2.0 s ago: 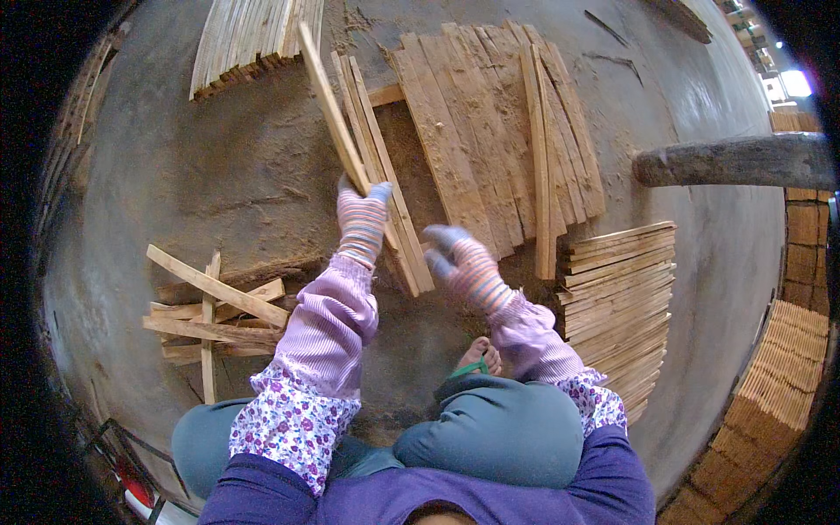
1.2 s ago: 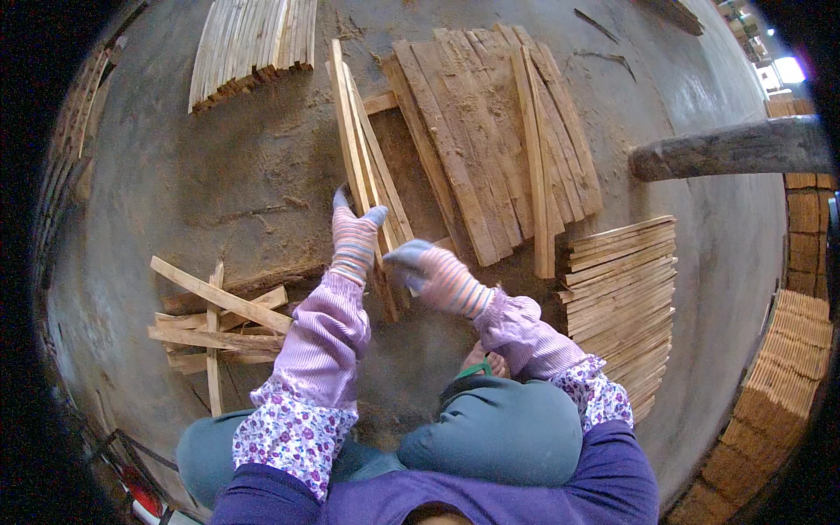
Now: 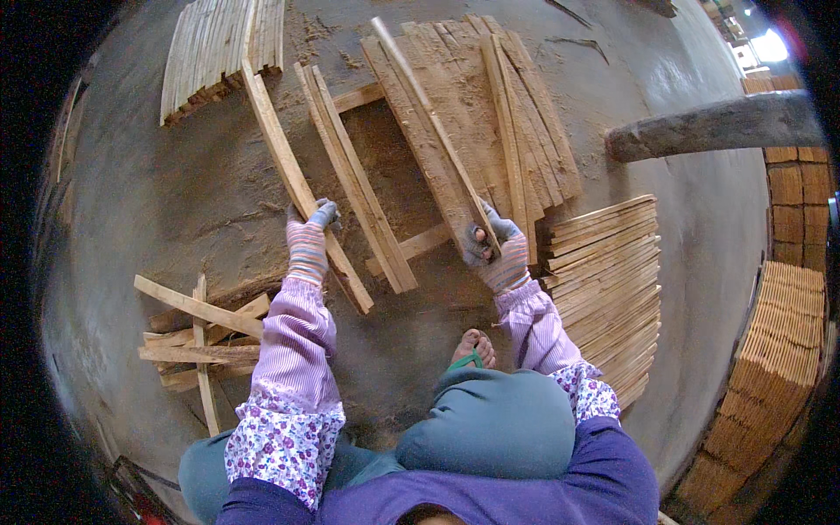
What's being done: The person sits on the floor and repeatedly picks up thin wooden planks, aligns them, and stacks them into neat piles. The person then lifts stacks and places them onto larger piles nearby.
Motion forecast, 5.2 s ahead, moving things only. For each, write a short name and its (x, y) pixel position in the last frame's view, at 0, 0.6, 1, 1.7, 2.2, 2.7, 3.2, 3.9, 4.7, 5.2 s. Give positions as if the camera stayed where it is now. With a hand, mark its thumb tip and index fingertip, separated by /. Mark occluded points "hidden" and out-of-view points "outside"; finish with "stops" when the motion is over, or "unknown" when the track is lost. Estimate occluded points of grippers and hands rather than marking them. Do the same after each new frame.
bunch of thin wooden planks: (301, 194) (303, 189) (228, 173) (170, 311) (165, 360) (176, 377) (166, 364) (284, 194) (308, 193) (307, 196)
thin plank with dark edge: (438, 135) (457, 131) (422, 123) (289, 152) (205, 308) (200, 317) (224, 322) stops
thin wooden plank: hidden hidden hidden hidden hidden hidden (405, 149) (427, 142) (421, 163) (428, 154)
left hand: (334, 204)/(320, 197) (336, 204)/(319, 193) (257, 193)/(244, 179) (183, 318)/(187, 310) (186, 357)/(180, 351) (225, 394)/(207, 390) (204, 372)/(196, 367) (311, 206)/(297, 190) (333, 192)/(320, 182) (334, 200)/(317, 188)
right hand: (494, 220)/(477, 201) (494, 213)/(469, 213) (470, 244)/(453, 222) (379, 255)/(357, 213) (261, 317)/(242, 302) (198, 336)/(186, 284) (235, 349)/(201, 328) (453, 204)/(453, 187) (453, 278)/(437, 258) (459, 61)/(481, 30)

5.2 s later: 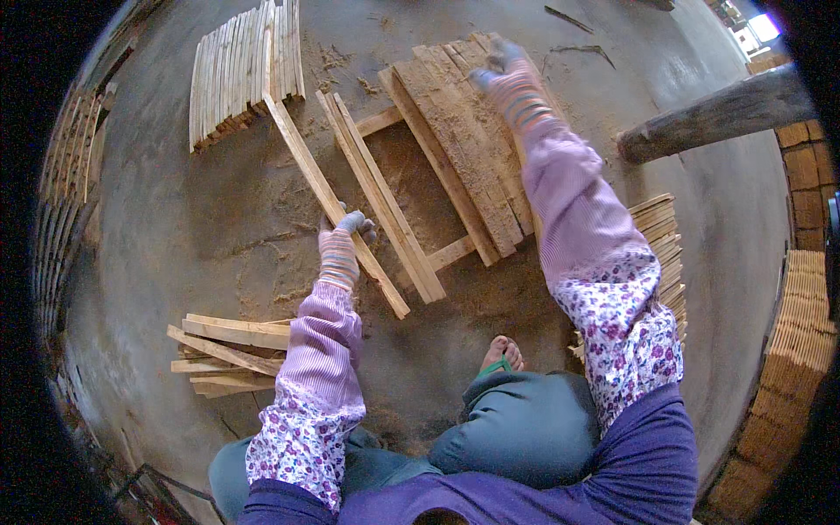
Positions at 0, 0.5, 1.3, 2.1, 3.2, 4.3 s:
thin wooden plank: (444, 164) (423, 171) (382, 192) (382, 192) hidden hidden
pair of thin wooden planks: (517, 145) (517, 145) (513, 138) (397, 180) (403, 187) (403, 187)
thin wooden plank: hidden hidden (446, 155) (446, 155) (430, 148) (440, 152)
left hand: (359, 212)/(342, 203) (355, 218)/(343, 212) (361, 228)/(345, 215) (373, 230)/(357, 219) (365, 235)/(349, 223) (369, 220)/(351, 210)
right hand: (465, 76)/(481, 45) (441, 200)/(440, 187) (510, 201)/(535, 172) (404, 224)/(417, 197) (442, 202)/(444, 181) (463, 224)/(462, 203)

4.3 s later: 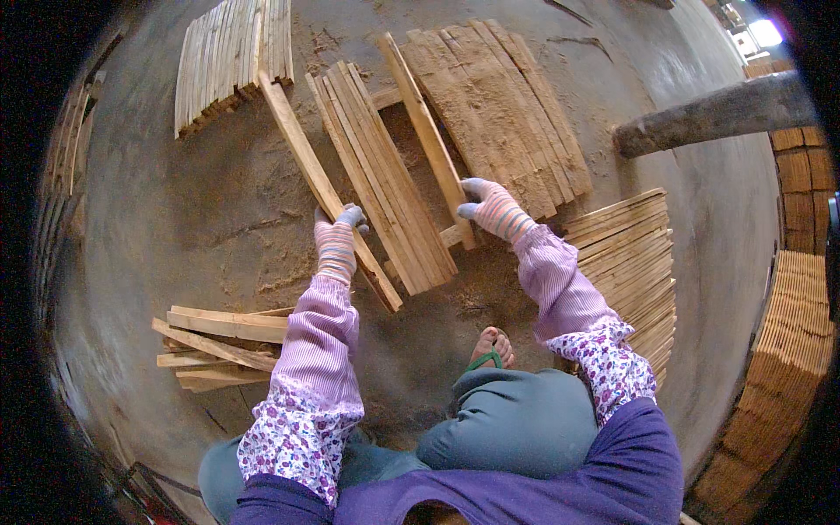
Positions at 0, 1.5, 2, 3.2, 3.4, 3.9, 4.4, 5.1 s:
bunch of thin wooden planks: (327, 199) (333, 190) (326, 181) (233, 314) (204, 296) (253, 173) (334, 182) (335, 174)
thin wooden plank: (430, 138) (408, 165) (408, 165) hidden hidden hidden hidden hidden
thin brown wooden plank: hidden (455, 122) (453, 147) (247, 308) (215, 351) (220, 343) (228, 331) (228, 331)
thin wooden plank: hidden hidden (467, 115) (472, 123) (455, 138) (411, 151) stops
thin wooden plank: hidden hidden hidden hidden hidden (453, 128) (462, 136) (431, 129)
left hand: (355, 208)/(336, 198) (355, 194)/(346, 185) (350, 192)/(345, 186) (223, 371)/(216, 337) (206, 353)/(200, 324) (279, 180)/(270, 174) (353, 185)/(338, 181) (367, 175)/(344, 167)
right hand: (453, 212)/(452, 190) (471, 180)/(472, 157) (471, 191)/(465, 173) (499, 177)/(493, 163) (469, 191)/(463, 176) (443, 198)/(447, 189) (476, 193)/(469, 172) (471, 189)/(467, 171)

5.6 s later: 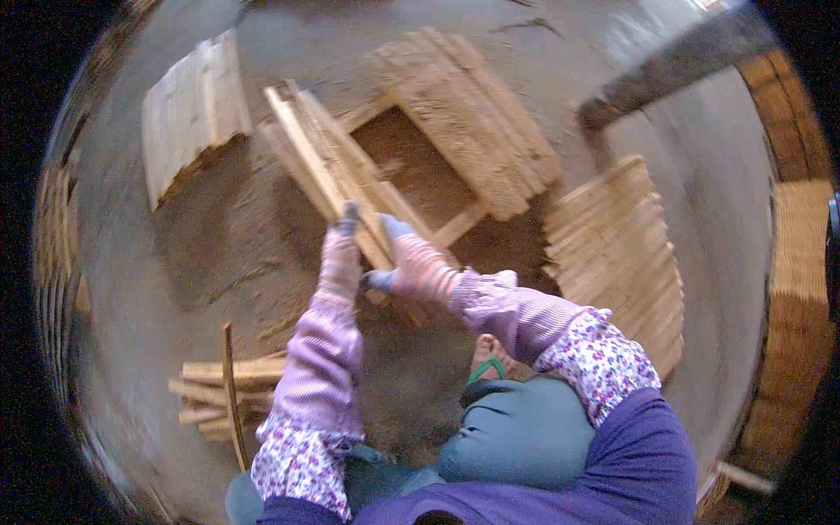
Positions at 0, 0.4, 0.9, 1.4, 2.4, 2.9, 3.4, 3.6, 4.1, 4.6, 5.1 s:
bunch of thin wooden planks: (344, 203) (554, 209) (597, 237) (617, 232) stops
pale wooden plank: hidden (431, 138) (431, 138) (438, 127) (376, 180) hidden hidden hidden hidden hidden hidden
thin wooden plank: hidden hidden hidden hidden (420, 125) (358, 184) (335, 191) (246, 195) (222, 348) (269, 395) (257, 444)
rough wooden plank: hidden hidden hidden hidden hidden (446, 118) (322, 187) (253, 192) (262, 399) (262, 399) hidden
thin wooden plank: hidden hidden hidden hidden hidden hidden (440, 122) (442, 118) (409, 86) (107, 341) (203, 370)
left hand: (345, 205)/(358, 205) (415, 236)/(398, 205) (369, 224)/(312, 203) (387, 221)/(330, 189) (384, 217)/(332, 194) (370, 174)/(362, 171) (350, 174)/(337, 170) (266, 223)/(257, 215) (216, 425)/(196, 397) (256, 433)/(240, 412) (254, 446)/(237, 426)
right hand: (364, 277)/(379, 215) (528, 284)/(563, 263) (574, 241)/(617, 238) (474, 188)/(471, 174) (452, 184)/(455, 162) (478, 171)/(492, 145) (381, 243)/(380, 226) (457, 185)/(463, 165) (457, 159)/(445, 133) (133, 331)/(129, 325) (209, 377)/(203, 366)

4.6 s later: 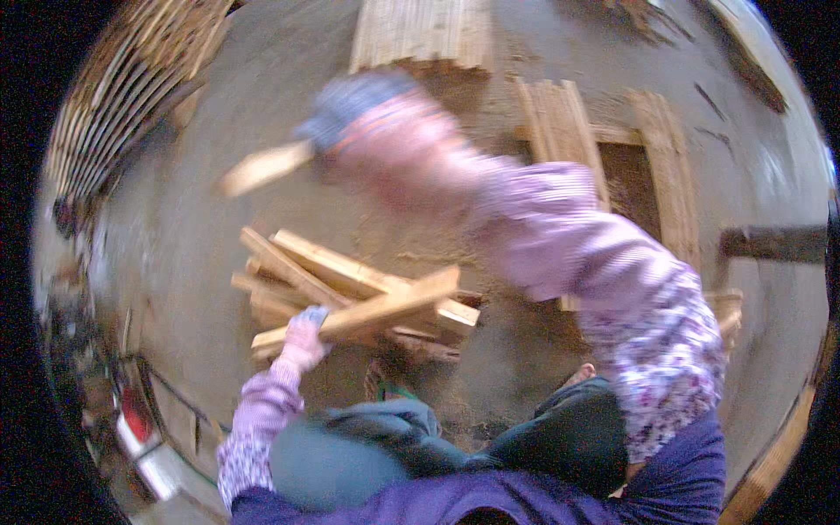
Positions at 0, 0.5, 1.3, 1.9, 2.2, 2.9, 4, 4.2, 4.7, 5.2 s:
thin wooden plank: (361, 315) (308, 351) (333, 358) hidden hidden hidden hidden hidden hidden hidden
thin wooden plank: (295, 157) (318, 255) (353, 269) stops
thin wooden plank: hidden (656, 183) (662, 178) (662, 194) (631, 193) (602, 197) hidden hidden hidden hidden
thin wooden plank: hidden hidden hidden hidden (665, 193) (660, 193) (728, 343) (747, 331) stops
left hand: (324, 343)/(322, 315) (303, 351)/(300, 324) (351, 281)/(365, 255) (578, 254)/(603, 223) (593, 260)/(619, 230) (590, 264)/(611, 236) (582, 257)/(604, 231) (583, 255)/(604, 230) (584, 257)/(604, 232) (590, 260)/(610, 234)
right hand: (333, 173)/(332, 163) (314, 265)/(313, 251) (661, 248)/(683, 224) (659, 248)/(652, 234) (628, 257)/(626, 239) (645, 244)/(642, 231) (668, 353)/(681, 360) (676, 326)/(707, 327) (667, 252)/(681, 230) (667, 243)/(664, 227)

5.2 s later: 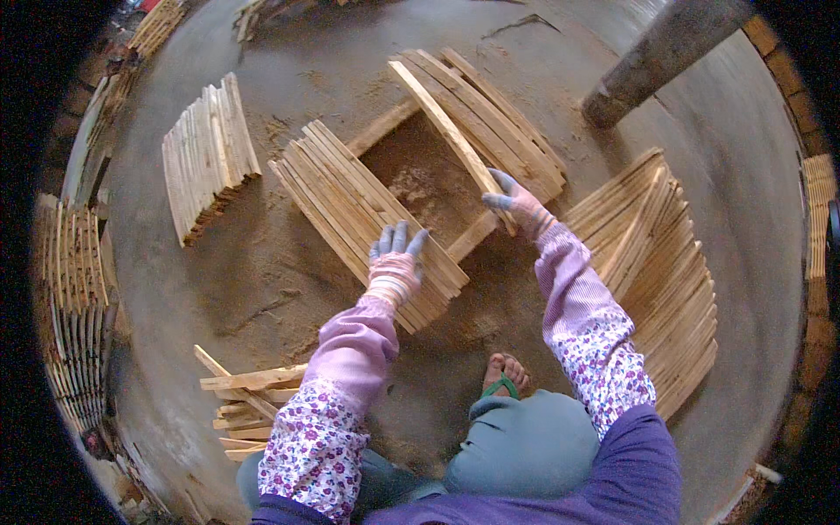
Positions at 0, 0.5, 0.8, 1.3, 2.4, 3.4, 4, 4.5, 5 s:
pale wooden plank: (455, 142) (431, 161) (387, 202) (380, 204) hidden hidden hidden hidden hidden
thin wooden plank: hidden (454, 134) (454, 134) (448, 118) (397, 200) stops
knotty wooden plank: hidden hidden hidden hidden (455, 123) (444, 142) (627, 237) (650, 183) (650, 183)
thin wooden plank: (509, 105) (509, 105) (509, 105) (509, 105) (509, 105) (509, 105) (509, 105) (499, 102) (530, 98)
left hand: (412, 270)/(416, 232) (411, 271)/(416, 233) (409, 276)/(420, 236) (408, 274)/(417, 237) (419, 274)/(429, 236) (406, 274)/(420, 238) (408, 276)/(421, 242) (398, 279)/(413, 245) (406, 277)/(417, 240)
right hand: (478, 195)/(478, 176) (477, 222)/(464, 197) (448, 244)/(432, 223) (496, 170)/(499, 153) (495, 181)/(498, 165) (477, 219)/(476, 206) (585, 284)/(607, 278) (538, 166)/(555, 155) (555, 140)/(555, 137)

